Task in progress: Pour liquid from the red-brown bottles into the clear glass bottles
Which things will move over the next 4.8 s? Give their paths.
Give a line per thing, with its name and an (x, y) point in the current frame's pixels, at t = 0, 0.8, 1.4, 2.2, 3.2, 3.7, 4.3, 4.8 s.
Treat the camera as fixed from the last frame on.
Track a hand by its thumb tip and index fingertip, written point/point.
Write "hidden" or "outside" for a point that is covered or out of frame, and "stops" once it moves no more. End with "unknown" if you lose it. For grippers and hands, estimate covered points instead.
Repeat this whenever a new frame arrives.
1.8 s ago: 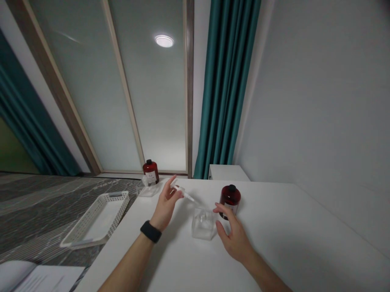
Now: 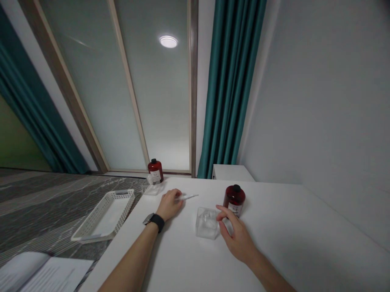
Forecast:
red-brown labeled bottle: (234, 201) (234, 201) (234, 201) (233, 206) (235, 212) stops
black screw cap: (236, 187) (236, 187) (236, 187) (236, 192) (238, 196) stops
left hand: (180, 201)/(182, 196) (182, 195)/(183, 191) (201, 208)/(203, 205) (199, 203)/(201, 204) (237, 203)/(239, 198) (239, 201)/(237, 197) (241, 202)/(236, 197) (235, 195)/(234, 197)
right hand: (223, 222)/(217, 208) (224, 221)/(219, 207) (242, 203)/(250, 194) (230, 204)/(237, 189) (230, 210)/(236, 193) stops

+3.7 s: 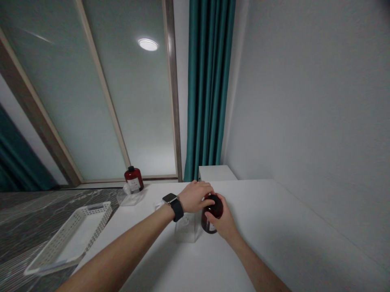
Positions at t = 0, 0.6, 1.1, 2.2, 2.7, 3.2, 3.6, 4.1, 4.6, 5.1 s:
black screw cap: (213, 197) (212, 198) (213, 198) (214, 199) (214, 197) (213, 197) (214, 198) (212, 199) (203, 189) (163, 205)
left hand: (215, 202)/(213, 199) (217, 203)/(212, 199) (211, 197)/(210, 199) (209, 198)/(217, 197) (207, 194)/(214, 193) (206, 194)/(213, 194) (212, 199)/(217, 199) (208, 197)/(213, 199) (205, 190)/(209, 185) (162, 207)/(164, 202)

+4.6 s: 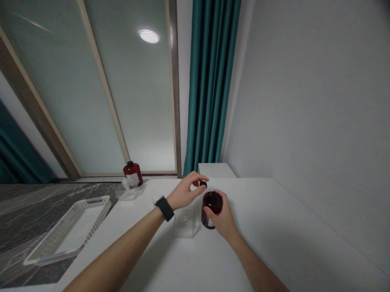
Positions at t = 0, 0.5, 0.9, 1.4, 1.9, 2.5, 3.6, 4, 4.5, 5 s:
clear square glass bottle: (186, 222) (186, 222) (186, 222) (186, 222) (186, 222) (187, 221) (187, 222) (186, 221) (175, 215) (175, 219)
red-brown labeled bottle: (211, 209) (211, 209) (212, 210) (211, 210) (211, 209) (211, 206) (211, 207) (211, 209) (207, 216) (202, 225)
black screw cap: (203, 185) (162, 200) (160, 207) stops
left hand: (205, 186)/(209, 182) (161, 202)/(164, 197) (160, 210)/(164, 208) (159, 210)/(163, 205) (171, 223)/(172, 200) (182, 234)/(182, 206) (183, 234)/(182, 205) (185, 233)/(182, 208) (176, 225)/(174, 200) (175, 231)/(174, 202)
right hand: (206, 207)/(214, 192) (207, 207)/(214, 192) (207, 206)/(215, 192) (206, 206)/(214, 192) (207, 206)/(217, 190) (211, 205)/(217, 188) (205, 207)/(214, 190) (204, 207)/(214, 191) (199, 221)/(208, 200) (194, 234)/(204, 209)

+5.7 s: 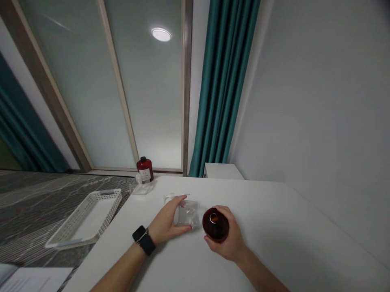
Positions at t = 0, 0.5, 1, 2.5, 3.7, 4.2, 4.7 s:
clear square glass bottle: (188, 214) (187, 217) (189, 218) (192, 222) (195, 224) stops
left hand: (188, 227)/(187, 197) (189, 229)/(187, 197) (193, 230)/(189, 199) (196, 237)/(194, 209) (199, 239)/(194, 215) stops
right hand: (208, 234)/(216, 209) (207, 228)/(212, 203) (205, 226)/(211, 201) (216, 235)/(205, 214) (218, 233)/(206, 214) stops

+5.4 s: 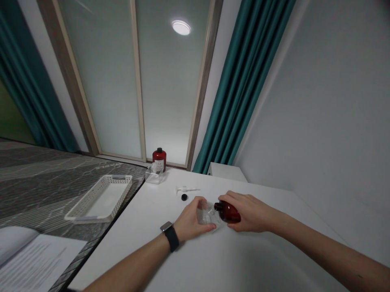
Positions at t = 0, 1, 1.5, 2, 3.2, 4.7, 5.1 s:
left hand: (213, 227)/(207, 205) (213, 227)/(207, 205) (213, 227)/(207, 205) (213, 226)/(207, 204) (213, 227)/(207, 203) (216, 228)/(215, 207) (215, 227)/(215, 205)

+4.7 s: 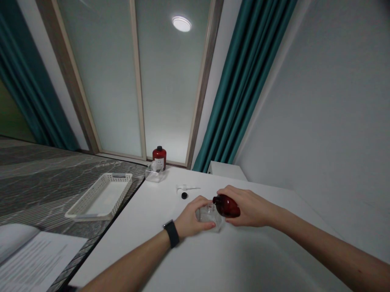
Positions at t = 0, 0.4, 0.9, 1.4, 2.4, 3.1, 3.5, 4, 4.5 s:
right hand: (227, 218)/(217, 198) (230, 218)/(219, 199) (231, 221)/(218, 203) (231, 221)/(218, 203) stops

